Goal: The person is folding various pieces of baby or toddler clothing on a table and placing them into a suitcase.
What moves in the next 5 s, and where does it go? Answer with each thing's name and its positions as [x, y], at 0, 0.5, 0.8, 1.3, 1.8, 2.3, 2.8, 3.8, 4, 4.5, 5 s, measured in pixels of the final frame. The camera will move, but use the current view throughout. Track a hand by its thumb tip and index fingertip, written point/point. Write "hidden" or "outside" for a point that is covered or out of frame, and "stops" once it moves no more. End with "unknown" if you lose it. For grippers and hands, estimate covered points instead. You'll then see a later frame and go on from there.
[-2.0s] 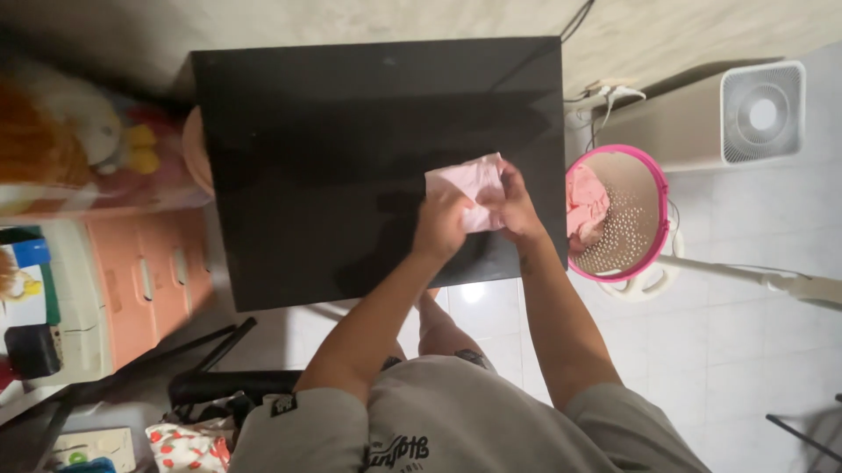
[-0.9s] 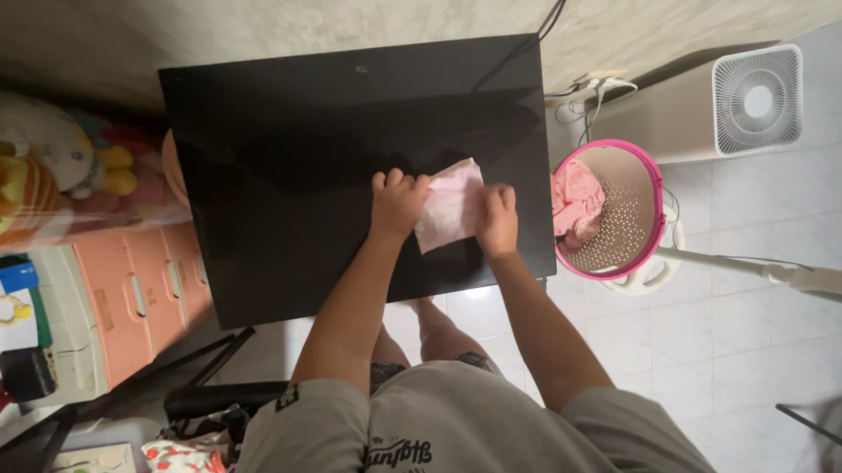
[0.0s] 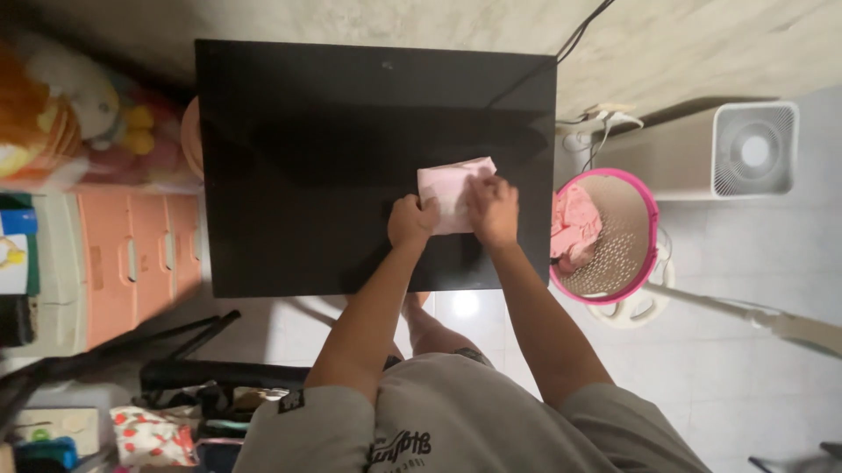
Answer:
small light pink printed shirt: [454, 196] [426, 238] [357, 299] [256, 451] outside outside [231, 469] [201, 460] [195, 472] stops
left hand: [436, 198]/[420, 200] [454, 252]/[443, 242] [345, 253]/[361, 249] [272, 398]/[279, 385] outside [282, 461]/[273, 464] [280, 449]/[248, 452] [294, 422]/[275, 414] [321, 394]/[307, 382] [452, 342]/[444, 321] [604, 355]/[602, 334]
right hand: [474, 198]/[476, 180] [475, 189]/[434, 196] [413, 252]/[376, 242] [312, 373]/[297, 343] outside/[256, 423] [294, 467]/[266, 420] [302, 435]/[282, 390] [317, 409]/[303, 369] [336, 388]/[327, 340] [489, 330]/[497, 291] [634, 363]/[647, 334]

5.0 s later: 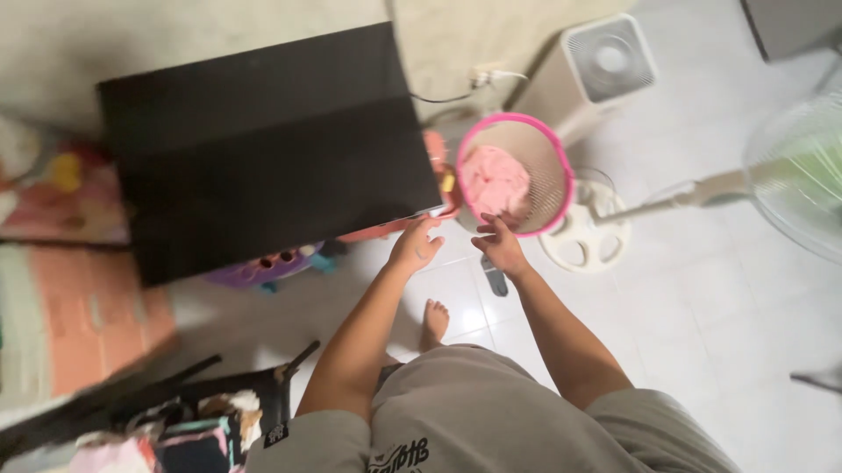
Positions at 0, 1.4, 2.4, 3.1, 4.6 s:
pink tulle dress: [495, 181] [504, 187] [540, 170] [362, 187] [321, 200]
left hand: [442, 238]/[438, 223] [500, 226]/[494, 207] [498, 192]/[494, 156] [238, 192]/[257, 183] [299, 169]/[296, 166]
right hand: [474, 239]/[483, 215] [517, 220]/[518, 217] [584, 132]/[558, 123] [431, 123]/[411, 116] [382, 102]/[377, 91]

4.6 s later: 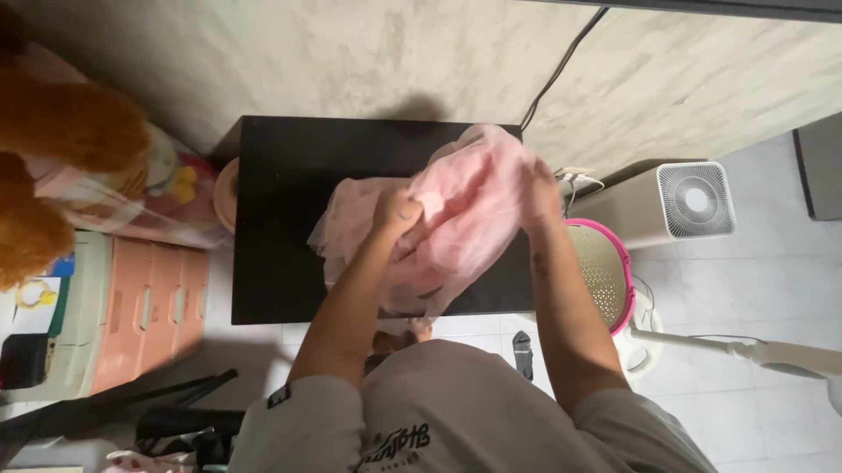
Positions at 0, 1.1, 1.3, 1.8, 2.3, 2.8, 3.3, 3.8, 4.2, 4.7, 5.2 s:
pink tulle dress: [428, 230] [428, 221] [434, 219] [437, 219] [435, 221] [442, 214] [441, 226] [441, 223] [447, 227] [447, 222] [418, 230]
left hand: [416, 200]/[412, 197] [389, 149]/[427, 148] [403, 170]/[437, 163] [413, 171]/[407, 164] [440, 163]/[450, 172] [381, 136]/[379, 140] [429, 188]/[447, 166] [374, 155]/[367, 148] [412, 200]/[419, 160] [404, 163]/[409, 160] [409, 161]/[419, 175]
right hand: [515, 165]/[509, 155] [442, 205]/[435, 197] [452, 195]/[445, 185] [488, 156]/[468, 148] [461, 185]/[452, 192] [516, 173]/[509, 164] [435, 179]/[434, 155] [498, 178]/[498, 167] [487, 187]/[485, 189] [514, 180]/[507, 147] [472, 194]/[445, 173]

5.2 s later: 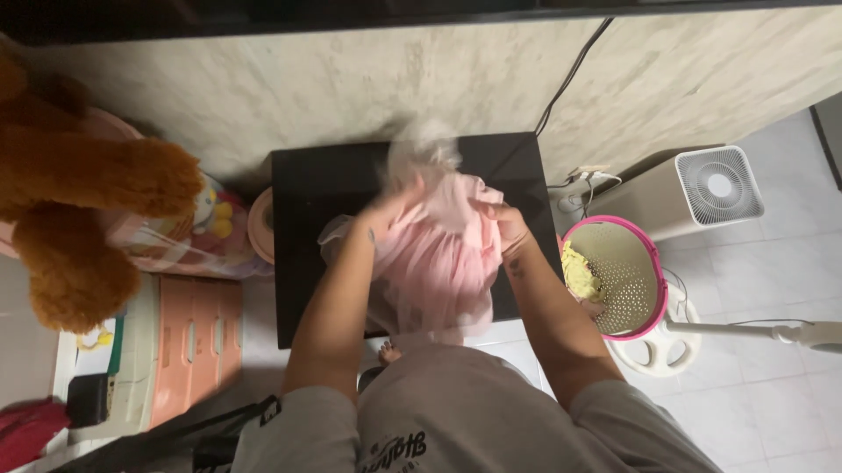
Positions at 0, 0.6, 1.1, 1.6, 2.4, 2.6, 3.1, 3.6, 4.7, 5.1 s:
pink tulle dress: [434, 246] [445, 208] [444, 188] [444, 183] [448, 163] [448, 120] [437, 193] [434, 229] [399, 223] [387, 214]
left hand: [420, 180]/[431, 192] [391, 160]/[377, 138] [381, 142]/[376, 134] [376, 145]/[370, 140] [387, 126]/[379, 114] [377, 158]/[373, 155] [382, 269]/[383, 263] [367, 255]/[359, 251] [315, 204]/[307, 197] [316, 200]/[304, 190]
right hand: [484, 207]/[456, 189] [544, 153]/[544, 135] [524, 152]/[519, 137] [524, 145]/[522, 133] [533, 117]/[536, 109] [536, 151]/[545, 135] [484, 261]/[487, 245] [448, 244]/[454, 242] [323, 169]/[320, 153] [364, 162]/[365, 151]

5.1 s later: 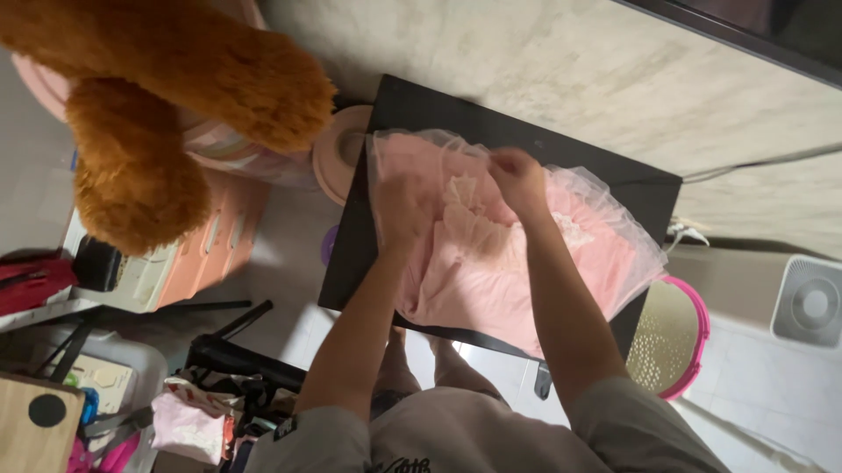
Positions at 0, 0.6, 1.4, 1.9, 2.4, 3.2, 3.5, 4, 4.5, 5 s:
pink tulle dress: [497, 243] [514, 259] [521, 260] [510, 247] [538, 251] [550, 255] [550, 249] [549, 250] [549, 257] [558, 261]
left hand: [424, 193]/[416, 177] [483, 250]/[480, 233] [462, 257]/[457, 231] [419, 272]/[386, 246] [455, 281]/[445, 243] [501, 292]/[503, 281] [497, 288]/[494, 280] [497, 290]/[494, 281] [495, 294]/[491, 285] [514, 300]/[512, 292]
right hand: [494, 166]/[499, 152] [563, 276]/[565, 271] [572, 262]/[586, 244] [385, 210]/[378, 170] [469, 189]/[465, 151] [529, 199]/[533, 189] [498, 153]/[501, 150] [502, 204]/[509, 196] [493, 188]/[501, 172] [529, 208]/[539, 195]

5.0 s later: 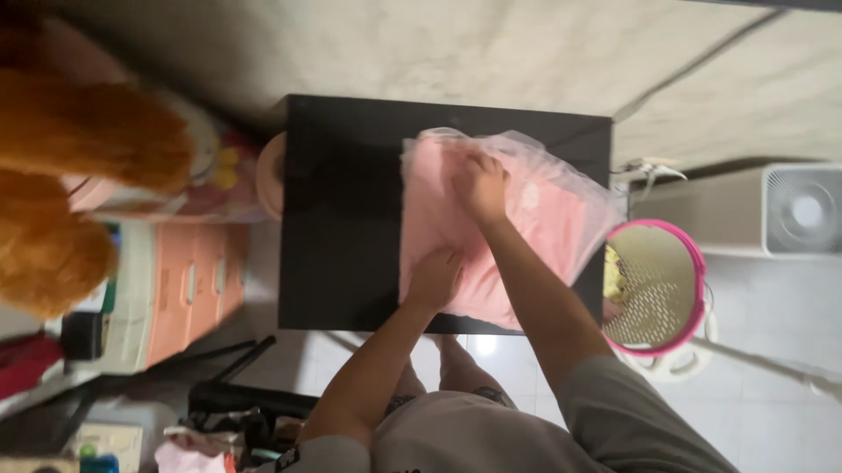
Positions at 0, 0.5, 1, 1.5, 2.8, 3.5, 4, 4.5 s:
pink tulle dress: [497, 223] [474, 218] [460, 219] [455, 206] [470, 216] [466, 220] [467, 181] [467, 222]
left hand: [464, 272]/[462, 265] [530, 298]/[533, 294] [499, 271]/[507, 267] [439, 264]/[429, 247] [448, 241]/[457, 217] [431, 267]/[449, 257] [431, 178]/[428, 181] [426, 206]/[422, 203]
right hand: [458, 179]/[463, 163] [563, 213]/[586, 191] [544, 187]/[545, 160] [430, 185]/[424, 153] [486, 237]/[484, 204] [505, 277]/[491, 262] [507, 187]/[501, 188] [513, 211]/[505, 216]

